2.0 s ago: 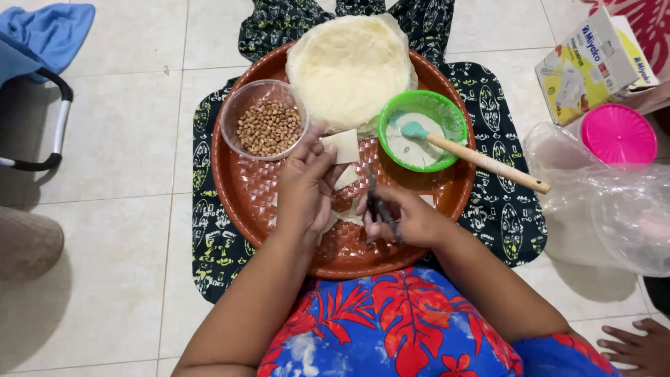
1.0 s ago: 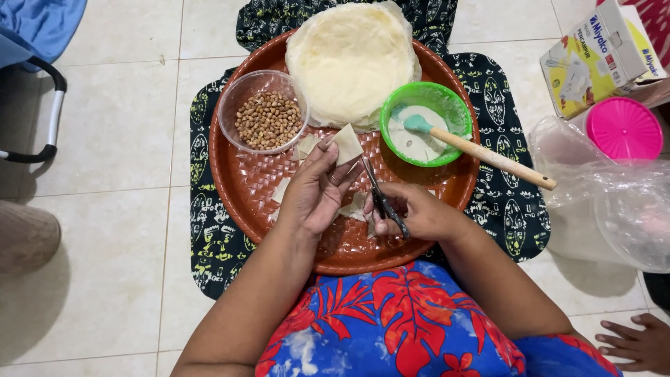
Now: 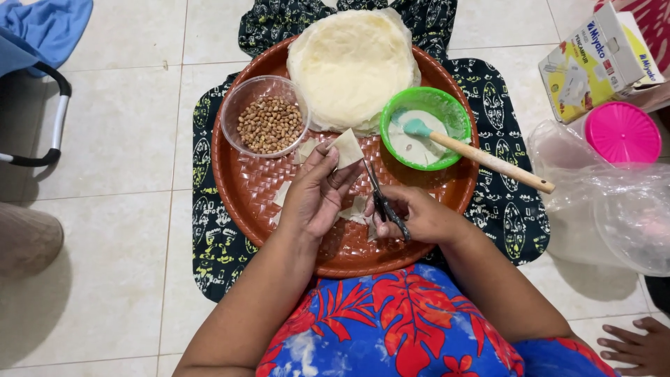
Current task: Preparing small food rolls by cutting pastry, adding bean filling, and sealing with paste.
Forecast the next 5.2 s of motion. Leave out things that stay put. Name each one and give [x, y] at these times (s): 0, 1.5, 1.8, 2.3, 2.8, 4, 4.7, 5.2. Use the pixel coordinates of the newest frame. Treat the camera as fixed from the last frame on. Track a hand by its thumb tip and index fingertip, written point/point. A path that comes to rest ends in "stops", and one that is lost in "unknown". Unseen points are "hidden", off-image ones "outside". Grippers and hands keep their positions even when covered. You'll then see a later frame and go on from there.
black and orange scissors: [382, 201] [391, 197] [392, 197] [393, 198] [396, 196] [380, 209] [382, 216] [390, 217]
layered pastry piece: [347, 149] [359, 156] [362, 159] [364, 166] [367, 169] [331, 171] stops
lap table covered in patterned cloth: [370, 178] [370, 178] [370, 178] [370, 178] [370, 178] [370, 178] [370, 178] [385, 181]
left hand: [330, 154]/[332, 145] [357, 169]/[349, 152] [360, 172]/[352, 155] [365, 176]/[356, 155] [369, 179]/[360, 161] [316, 158]/[288, 132] [206, 173]/[190, 164] [198, 169]/[204, 173]
right hand: [375, 233]/[371, 215] [389, 224]/[382, 216] [392, 222]/[381, 215] [400, 221]/[383, 217] [402, 221]/[388, 217] [405, 232]/[381, 188] [411, 226]/[399, 204] [638, 188]/[632, 177]

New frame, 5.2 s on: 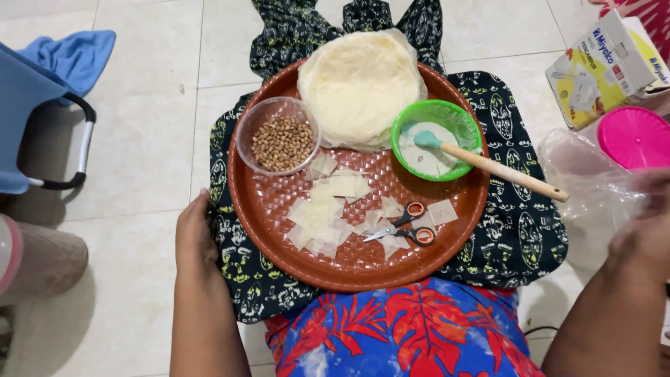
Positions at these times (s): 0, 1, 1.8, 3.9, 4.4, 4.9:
lap table covered in patterned cloth: [385, 195] [374, 196] [360, 221] [368, 190] stops
left hand: [202, 191]/[209, 193] [202, 213]/[200, 205] [204, 250]/[199, 241] unknown
right hand: [643, 191]/[636, 180] [555, 176]/[552, 180] [524, 177]/[524, 188] [546, 201]/[546, 200] stops

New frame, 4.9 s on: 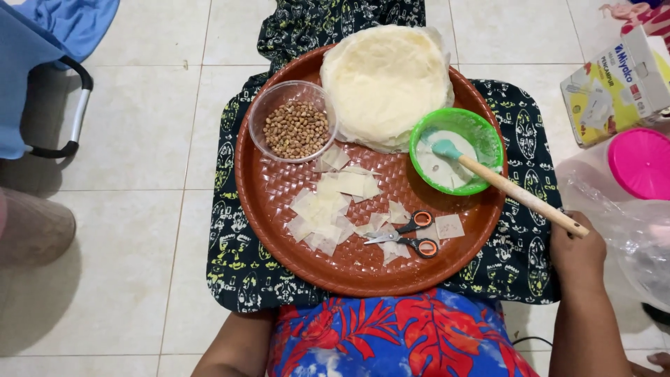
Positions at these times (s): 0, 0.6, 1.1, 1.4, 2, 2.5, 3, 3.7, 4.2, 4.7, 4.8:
wooden-handled teal pastry brush: [507, 187] [507, 187] [507, 187] [507, 187] [507, 187] [507, 187] [497, 163] [531, 90] [510, 94] [492, 102] [503, 97]
green bowl of paste: [456, 152] [456, 152] [456, 152] [456, 152] [456, 152] [456, 152] [456, 152] [439, 159] [445, 160] stops
left hand: [223, 338]/[223, 335] [193, 289]/[198, 290] [211, 246]/[216, 243] [219, 256]/[219, 257] [248, 161]/[238, 136] [328, 138]/[337, 123] [337, 198]/[349, 170] [355, 169]/[354, 159] [357, 160]/[355, 149] [352, 160]/[360, 144] [351, 160]/[359, 143]
right hand: [559, 221]/[560, 218] [558, 218]/[562, 207] [551, 195]/[554, 192] [553, 195]/[554, 190] [559, 192]/[562, 184] [539, 174]/[513, 148] [498, 188]/[481, 174] [538, 86]/[521, 92] [498, 98]/[493, 98] [470, 107]/[471, 109] [483, 104]/[483, 107]

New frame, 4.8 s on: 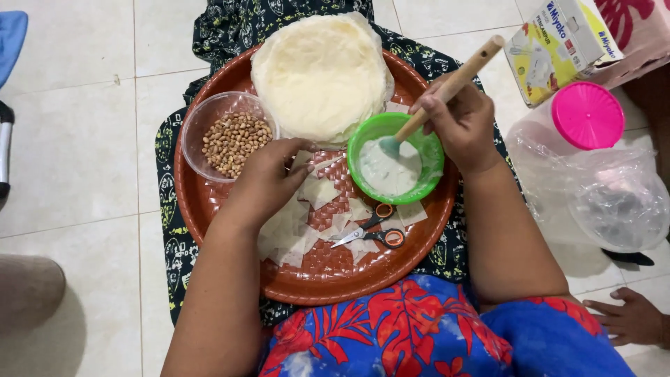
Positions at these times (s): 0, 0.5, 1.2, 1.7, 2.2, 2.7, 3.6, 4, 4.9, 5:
thin pastry square: hidden [299, 155] [294, 150] [276, 128] [256, 141] [309, 166] [263, 125] [251, 124] [308, 139] [312, 137]
wooden-handled teal pastry brush: [442, 94] [461, 91] [487, 87] [443, 91] [429, 99] [424, 105] [428, 100] stops
clear plastic tub of beans: [230, 136] [230, 136] [230, 136] [230, 136] [231, 138] [266, 169] [282, 179] stops
left hand: [305, 169]/[311, 150] [302, 172]/[308, 141] [293, 154]/[296, 133] [267, 131]/[266, 108] [246, 136]/[246, 130] [296, 168]/[300, 163] [241, 130]/[241, 123] [240, 127]/[237, 120] [288, 148]/[284, 139] [295, 147]/[290, 133]
right hand: [427, 97]/[428, 99] [453, 92]/[448, 92] [499, 71]/[484, 76] [449, 73]/[436, 82] [427, 90]/[424, 84] [413, 104]/[414, 84] [364, 129]/[357, 129] [297, 188]/[295, 194] [340, 136]/[339, 130] [342, 135]/[346, 132]

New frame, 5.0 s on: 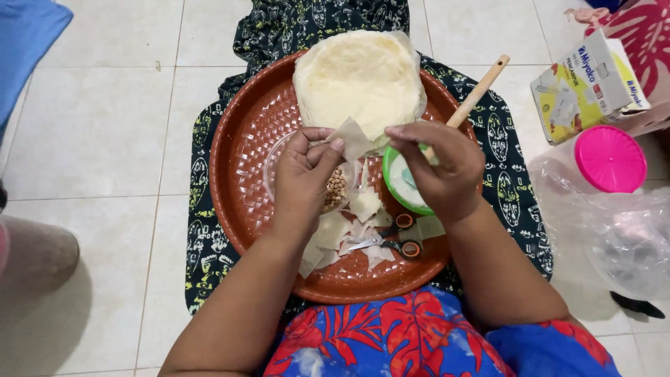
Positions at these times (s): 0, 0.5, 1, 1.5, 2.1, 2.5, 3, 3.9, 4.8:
thin pastry square: [352, 138] [361, 143] [367, 146] [377, 149] [392, 138] [373, 161] [366, 157] stops
left hand: [336, 145]/[331, 132] [342, 150]/[344, 138] [354, 152]/[356, 134] [369, 161]/[368, 148] [381, 172]/[380, 154] [363, 159]/[367, 153] [356, 154]/[362, 148] [359, 163]/[361, 145] [364, 169]/[360, 145]
right hand: [384, 139]/[390, 135] [384, 142]/[384, 142] [383, 148]/[383, 146] [395, 148]/[397, 138] [406, 137]/[410, 128] [384, 154]/[385, 150] [371, 164]/[374, 163] stops

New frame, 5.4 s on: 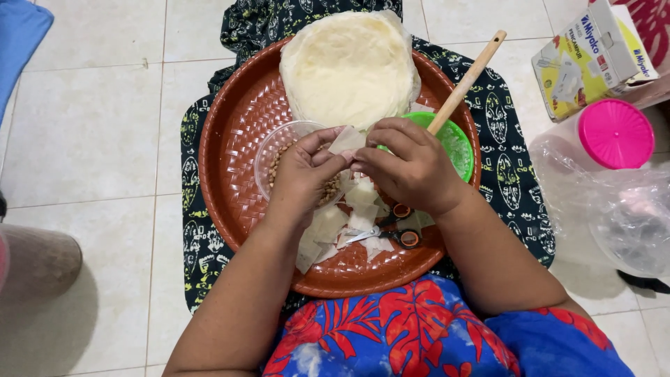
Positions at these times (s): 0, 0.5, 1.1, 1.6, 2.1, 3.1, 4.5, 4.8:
thin pastry square: [349, 143] [352, 141] [354, 140] [350, 144] [349, 147] [356, 148] [369, 123] [365, 118]
left hand: [348, 159]/[343, 133] [343, 156]/[347, 127] [342, 147]/[353, 115] [347, 158]/[349, 115] [363, 161]/[353, 118] [356, 161]/[347, 112] [374, 138]/[367, 138] [371, 132]/[365, 132]
right hand: [355, 154]/[361, 152] [358, 148]/[364, 147] [359, 143]/[364, 140] [363, 140]/[363, 139] [364, 155]/[361, 148] [365, 153]/[366, 151] [377, 135]/[374, 125] [376, 131]/[376, 121]

